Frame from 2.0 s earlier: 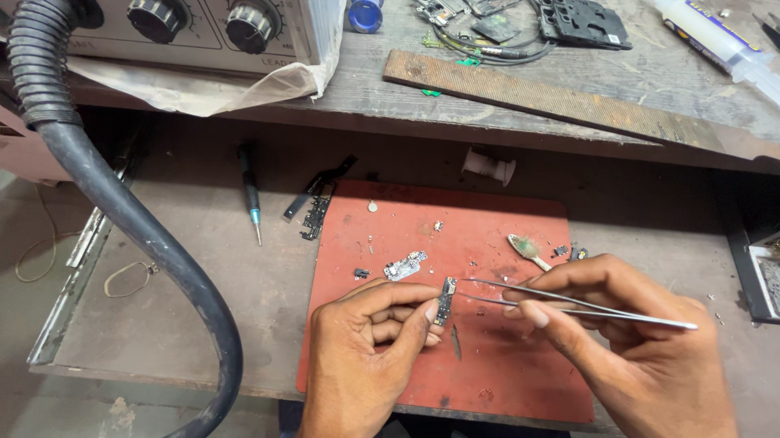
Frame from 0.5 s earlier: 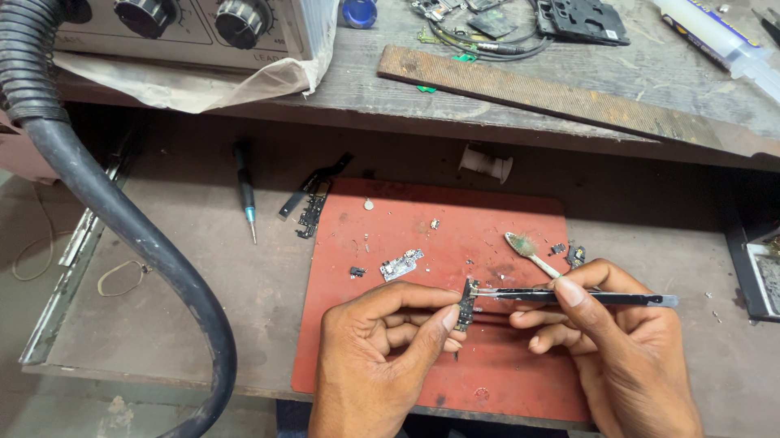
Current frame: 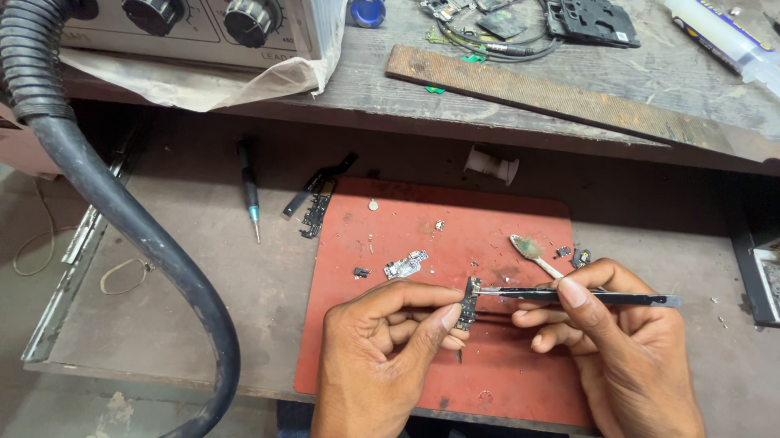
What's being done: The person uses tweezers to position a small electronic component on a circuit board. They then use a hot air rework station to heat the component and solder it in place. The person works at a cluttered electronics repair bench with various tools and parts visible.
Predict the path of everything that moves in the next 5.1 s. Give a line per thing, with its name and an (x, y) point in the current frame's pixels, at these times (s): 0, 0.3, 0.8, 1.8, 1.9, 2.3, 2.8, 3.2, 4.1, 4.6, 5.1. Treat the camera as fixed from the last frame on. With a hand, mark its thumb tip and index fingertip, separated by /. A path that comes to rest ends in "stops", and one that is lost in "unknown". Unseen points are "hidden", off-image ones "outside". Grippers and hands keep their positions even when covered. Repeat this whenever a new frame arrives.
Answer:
small circuit board: (469, 303) (468, 302) (471, 301) (490, 309) (493, 311) (488, 307) (483, 305) stops
metal tweezers: (575, 297) (574, 294) (570, 291) (551, 297) (547, 298) (540, 294) (542, 289) (542, 287) (540, 287) (536, 286) (530, 279)
left hand: (453, 314)/(461, 294) (451, 312)/(461, 294) (456, 312)/(463, 291) (471, 327)/(477, 305) (472, 326)/(478, 304) (472, 320)/(481, 285) (472, 316)/(483, 280) (473, 315)/(484, 278) (471, 317)/(483, 281) (470, 314)/(480, 279) (469, 318)/(477, 282)
right hand: (569, 284)/(553, 294) (569, 283)/(554, 293) (570, 281)/(551, 289) (522, 308)/(501, 290) (516, 312)/(497, 297) (507, 310)/(496, 311) (513, 305)/(499, 302) (512, 301)/(500, 301) (507, 298)/(493, 302) (502, 296)/(490, 304) (501, 293)/(482, 284)

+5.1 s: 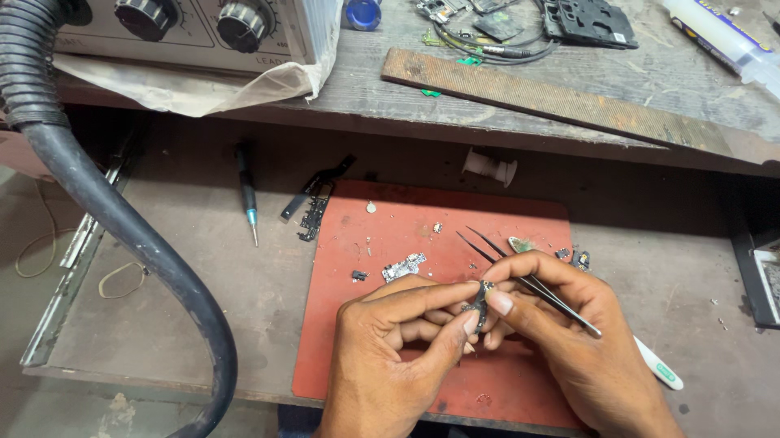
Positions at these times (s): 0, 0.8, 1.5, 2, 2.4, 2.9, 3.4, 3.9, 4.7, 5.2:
small circuit board: (481, 305) (486, 316) (485, 323) (480, 328) (484, 328) (499, 316) (516, 288) (521, 283) (529, 291) (525, 293)
metal tweezers: (531, 282) (540, 289) (549, 297) (553, 315) (555, 329) (571, 334) (586, 313) (582, 308) (592, 319) (595, 312)
left hand: (469, 322)/(477, 286) (471, 328)/(483, 296) (464, 325)/(473, 295) (462, 314)/(461, 269) (473, 303)/(470, 250) (499, 281)/(496, 233) (521, 312)/(501, 229) (546, 337)/(502, 214) (550, 344)/(507, 213) (537, 346)/(511, 210)
right hand: (501, 297)/(483, 287) (515, 291)/(492, 299) (522, 304)/(507, 315) (523, 325)/(515, 331) (522, 341)/(516, 348) (535, 332)/(521, 347) (555, 312)/(539, 322) (552, 307)/(533, 316) (547, 317)/(531, 328) (562, 305)/(534, 317)

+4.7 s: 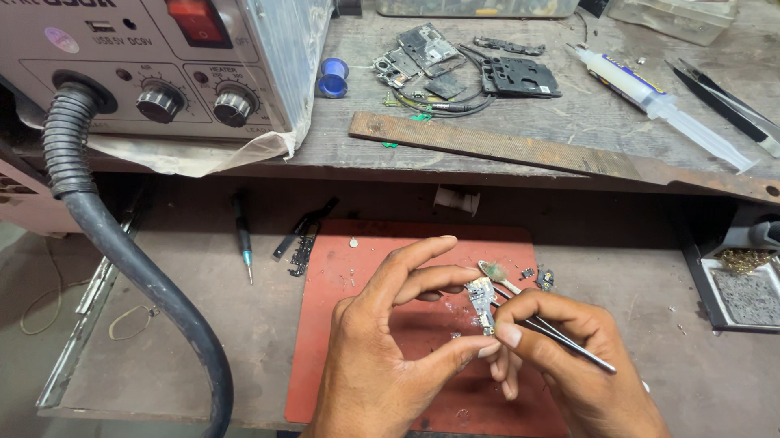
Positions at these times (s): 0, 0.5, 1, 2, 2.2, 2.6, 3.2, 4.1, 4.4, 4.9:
small circuit board: (483, 304) (479, 307) (487, 315) (473, 284) (472, 280) (470, 271) (466, 270) (444, 249) (444, 224) (457, 204)
metal tweezers: (546, 327) (548, 320) (542, 305) (528, 284) (525, 282) (524, 280) (522, 279) (611, 273) (657, 198) (612, 181)
left hand: (494, 348)/(450, 238) (485, 351)/(450, 235) (491, 351)/(453, 223) (466, 319)/(448, 305) (462, 312)/(447, 298) (456, 304)/(444, 281) (454, 299)/(441, 277) (429, 282)/(414, 263) (426, 255)/(415, 233) (440, 236)/(427, 212)
right hand: (507, 328)/(496, 340) (519, 316)/(498, 330) (513, 301)/(498, 317) (504, 272)/(492, 294) (504, 270)/(489, 289) (504, 265)/(489, 284) (498, 264)/(482, 284) (698, 248)/(590, 277) (645, 199)/(606, 203) (567, 189)/(561, 165)

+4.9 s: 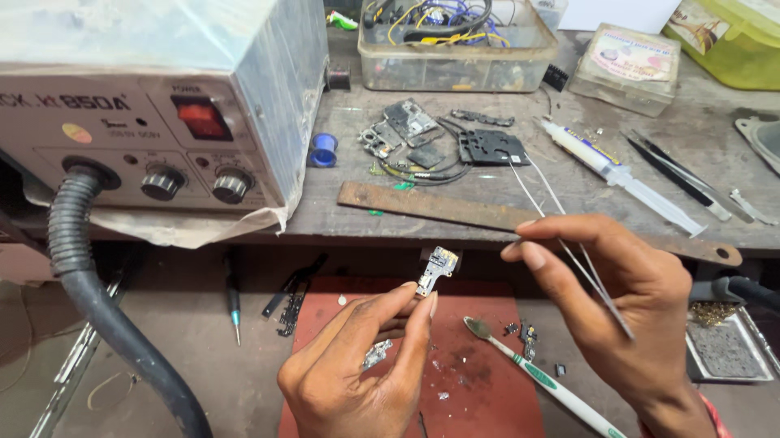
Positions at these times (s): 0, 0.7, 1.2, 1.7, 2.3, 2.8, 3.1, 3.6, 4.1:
small circuit board: (435, 270) (444, 239) (447, 232) stops
metal tweezers: (573, 247) (558, 202) (542, 202) (535, 205) (535, 209) (541, 211) (546, 210) (540, 214) (539, 214)
left hand: (421, 300)/(408, 279) (428, 270)/(416, 245) (432, 263)/(420, 239) (427, 256)/(418, 237) (426, 257)/(417, 237) (430, 257)/(420, 239) (435, 258)/(426, 239) (440, 255)/(431, 237) (442, 252)/(432, 234)
right hand: (534, 254)/(527, 231) (504, 224)/(516, 180) (491, 227)/(505, 182) (489, 225)/(504, 188) (494, 221)/(505, 189) (499, 220)/(510, 189) (502, 219)/(514, 188) (496, 228)/(509, 193) (495, 229)/(507, 194)

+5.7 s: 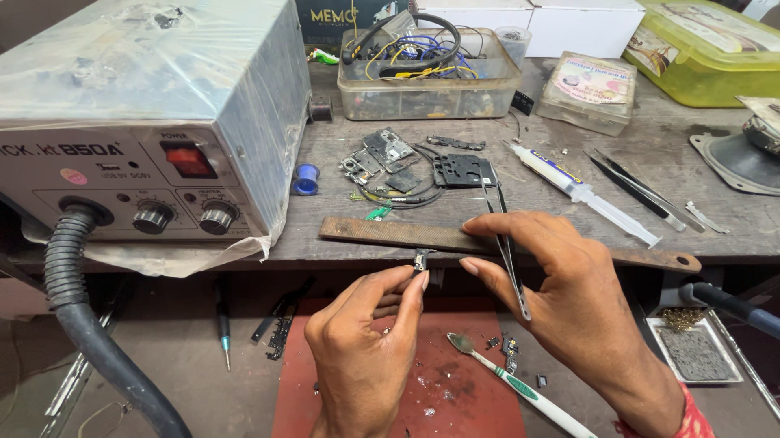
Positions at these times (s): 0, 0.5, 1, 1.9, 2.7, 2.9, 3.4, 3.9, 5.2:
metal tweezers: (505, 245) (513, 254) (507, 252) (296, 226) (147, 143) (149, 150) (150, 136) (153, 148) (148, 143)
left hand: (421, 281)/(413, 265) (421, 285)/(411, 270) (331, 321)/(322, 305) (198, 309)/(181, 297) (7, 265)/outside outside outside outside outside
right hand: (469, 269)/(476, 227) (476, 277)/(483, 232) (471, 272)/(475, 232) (258, 254)/(218, 186) (117, 202)/(62, 115) (129, 195)/(70, 122) (133, 190)/(74, 117) (137, 173)/(80, 128) (135, 171)/(74, 125)

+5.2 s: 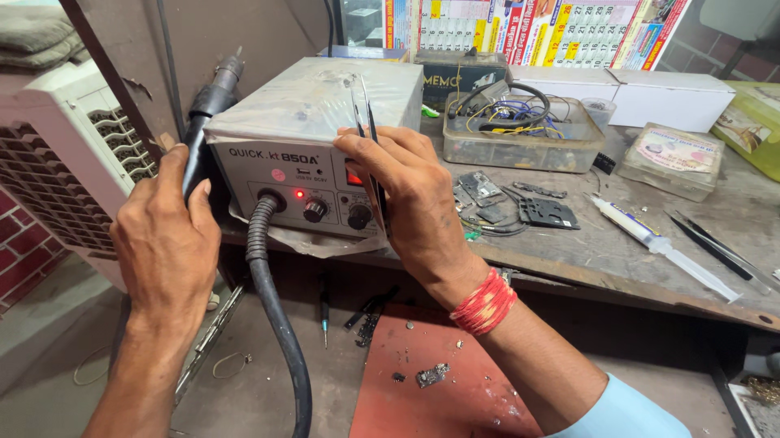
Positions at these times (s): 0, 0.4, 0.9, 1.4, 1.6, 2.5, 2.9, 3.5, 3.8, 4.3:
metal tweezers: (370, 155) (372, 157) (373, 159) (373, 152) (373, 152) (396, 196) (410, 201) (409, 219) (434, 235) (458, 230)
black hot air gun with hose: (196, 144) (195, 142) (205, 143) (208, 141) (205, 140) (270, 164) (389, 200) (492, 235) (510, 239) (541, 232)
left hand: (205, 185)/(180, 148) (199, 178)/(180, 146) (201, 171)/(185, 151) (186, 173)/(163, 146) (180, 175)/(157, 148) (222, 206)/(207, 167) (294, 228)/(287, 187) (357, 256)/(368, 212) (383, 265)/(381, 223) (419, 286)/(421, 277)
right hand: (355, 171)/(341, 140) (355, 171)/(340, 140) (356, 172)/(346, 144) (363, 174)/(348, 141) (364, 174)/(350, 141) (369, 209)/(372, 164) (377, 222)/(379, 170) (407, 239)/(390, 199) (428, 255)/(415, 216) (453, 252)/(439, 199)

